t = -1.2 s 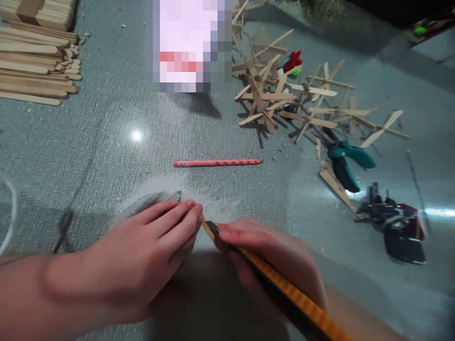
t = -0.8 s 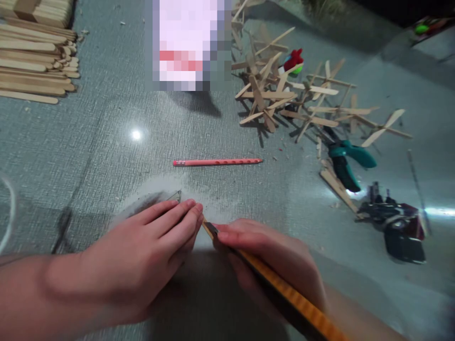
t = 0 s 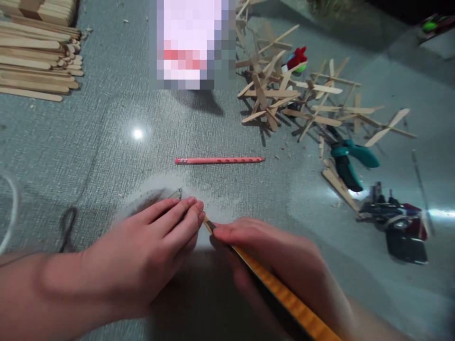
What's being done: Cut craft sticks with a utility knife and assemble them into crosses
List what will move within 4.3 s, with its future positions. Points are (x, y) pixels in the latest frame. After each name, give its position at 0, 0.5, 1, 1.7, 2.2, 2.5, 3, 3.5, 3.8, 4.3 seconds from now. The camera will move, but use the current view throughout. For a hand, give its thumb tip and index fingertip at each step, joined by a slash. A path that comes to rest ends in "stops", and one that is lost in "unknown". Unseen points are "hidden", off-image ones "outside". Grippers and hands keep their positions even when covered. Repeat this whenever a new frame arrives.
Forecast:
yellow and black utility knife: (276, 292) (284, 294) (289, 288) (273, 289) (285, 292) (323, 284) (334, 283) (304, 297) (301, 293) (296, 290)
left hand: (178, 264)/(201, 226) (177, 267)/(199, 228) (175, 270)/(199, 225) (178, 270)/(198, 227) (174, 268)/(199, 226) (181, 272)/(202, 226) (197, 256)/(203, 244) (192, 238)/(201, 231) (194, 238)/(203, 228) (189, 244)/(203, 226)
right hand: (233, 252)/(217, 251) (234, 248)/(218, 248) (235, 244)/(221, 241) (229, 245)/(214, 243) (233, 252)/(217, 247) (255, 243)/(245, 234) (252, 233)/(249, 216) (238, 258)/(225, 255) (235, 250)/(222, 248) (235, 249)/(222, 247)

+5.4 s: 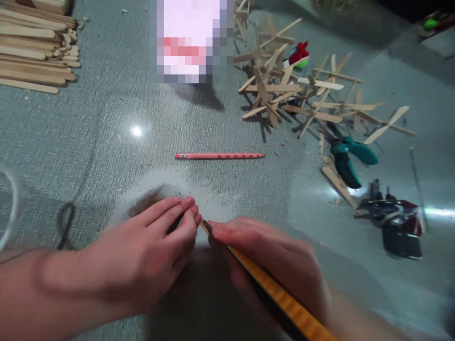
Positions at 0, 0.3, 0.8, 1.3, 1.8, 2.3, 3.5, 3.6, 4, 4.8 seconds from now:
yellow and black utility knife: (272, 292) (272, 288) (276, 290) (281, 285) (276, 283) (266, 287) (336, 270) (336, 271) (336, 274) (290, 283)
wooden craft stick: (203, 225) (203, 225) (204, 226) (205, 227) (204, 226) (204, 226) (211, 214) (209, 222) (214, 214) (208, 223)
left hand: (187, 242)/(200, 219) (186, 242)/(200, 218) (181, 249)/(198, 221) (182, 250)/(199, 219) (182, 257)/(199, 222) (184, 253)/(201, 225) (184, 262)/(208, 239) (189, 281)/(215, 266) (192, 298)/(217, 237) (181, 272)/(211, 234)
right hand: (223, 251)/(212, 248) (227, 253)/(214, 248) (228, 257)/(217, 253) (231, 248)/(217, 245) (229, 248)/(217, 244) (219, 252)/(212, 251) (263, 236)/(261, 217) unknown

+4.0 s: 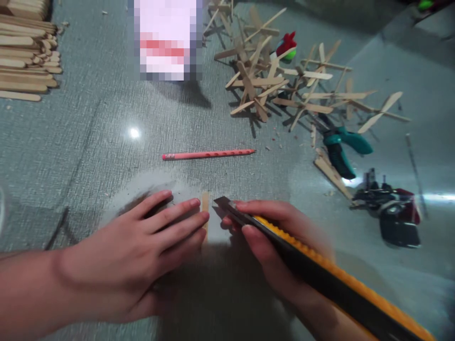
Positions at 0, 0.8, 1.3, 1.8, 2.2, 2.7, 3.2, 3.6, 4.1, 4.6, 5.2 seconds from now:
yellow and black utility knife: (320, 270) (275, 280) (272, 281) (257, 285) (260, 287) (268, 280) (262, 285) (260, 285) (263, 286) (276, 288) (265, 284)
wooden craft stick: (205, 213) (200, 223) stops
left hand: (184, 299)/(208, 236) (173, 274)/(203, 234) (168, 270)/(202, 235) (174, 273)/(199, 230) (173, 276)/(197, 231) (165, 276)/(193, 235) (165, 278)/(194, 236) (172, 276)/(187, 240) (173, 276)/(186, 240) (173, 282)/(187, 239) (168, 278)/(193, 237)
right hand: (240, 224)/(235, 211) (230, 246)/(217, 249) (226, 245)/(213, 248) (219, 256)/(206, 251) (223, 257)/(212, 252) (224, 246)/(217, 249) (219, 253)/(209, 251) (218, 258)/(208, 254) (218, 260)/(210, 254) (230, 256)/(220, 252) (223, 247)/(213, 251)

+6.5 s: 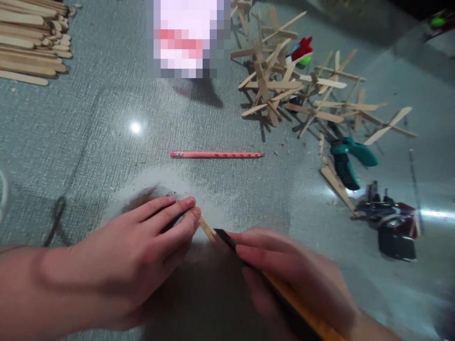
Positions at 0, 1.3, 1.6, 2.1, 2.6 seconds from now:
yellow and black utility knife: hidden (300, 335) (283, 324) (278, 323) (288, 328)
left hand: (170, 284)/(192, 238) (191, 212)/(197, 224) (193, 216)/(198, 224) (191, 211)/(196, 224) (190, 208)/(195, 220)

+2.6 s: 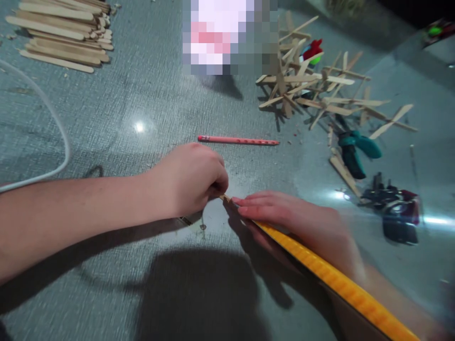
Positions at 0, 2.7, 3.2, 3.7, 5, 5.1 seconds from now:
yellow and black utility knife: (320, 270) (262, 299) (278, 299) (296, 301) (342, 244) (342, 244)
wooden craft stick: (225, 199) (251, 217) (245, 224) (251, 195) (225, 188) (224, 188)
left hand: (213, 187)/(217, 198) (220, 212)/(223, 237) unknown
right hand: (250, 218)/(238, 220) (242, 258)/(241, 275) (271, 250)/(251, 257) (270, 243)/(259, 250) (251, 201)/(249, 202) (251, 202)/(249, 203)

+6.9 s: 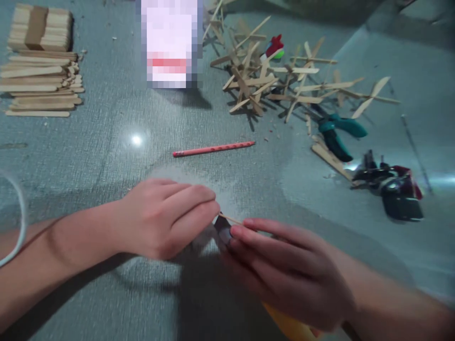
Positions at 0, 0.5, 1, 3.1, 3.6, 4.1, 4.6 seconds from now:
yellow and black utility knife: (244, 260) (224, 262) (223, 255) (254, 335) (251, 322) (247, 309) (311, 248)
wooden craft stick: (226, 217) (224, 244) (228, 239) (222, 214) (224, 215) (221, 206) (209, 203)
left hand: (200, 218)/(210, 216) (203, 239)/(189, 251) (199, 244)/(209, 243) (198, 213)/(185, 240) (207, 216)/(180, 242) (200, 205)/(204, 211) (195, 192)/(201, 204)

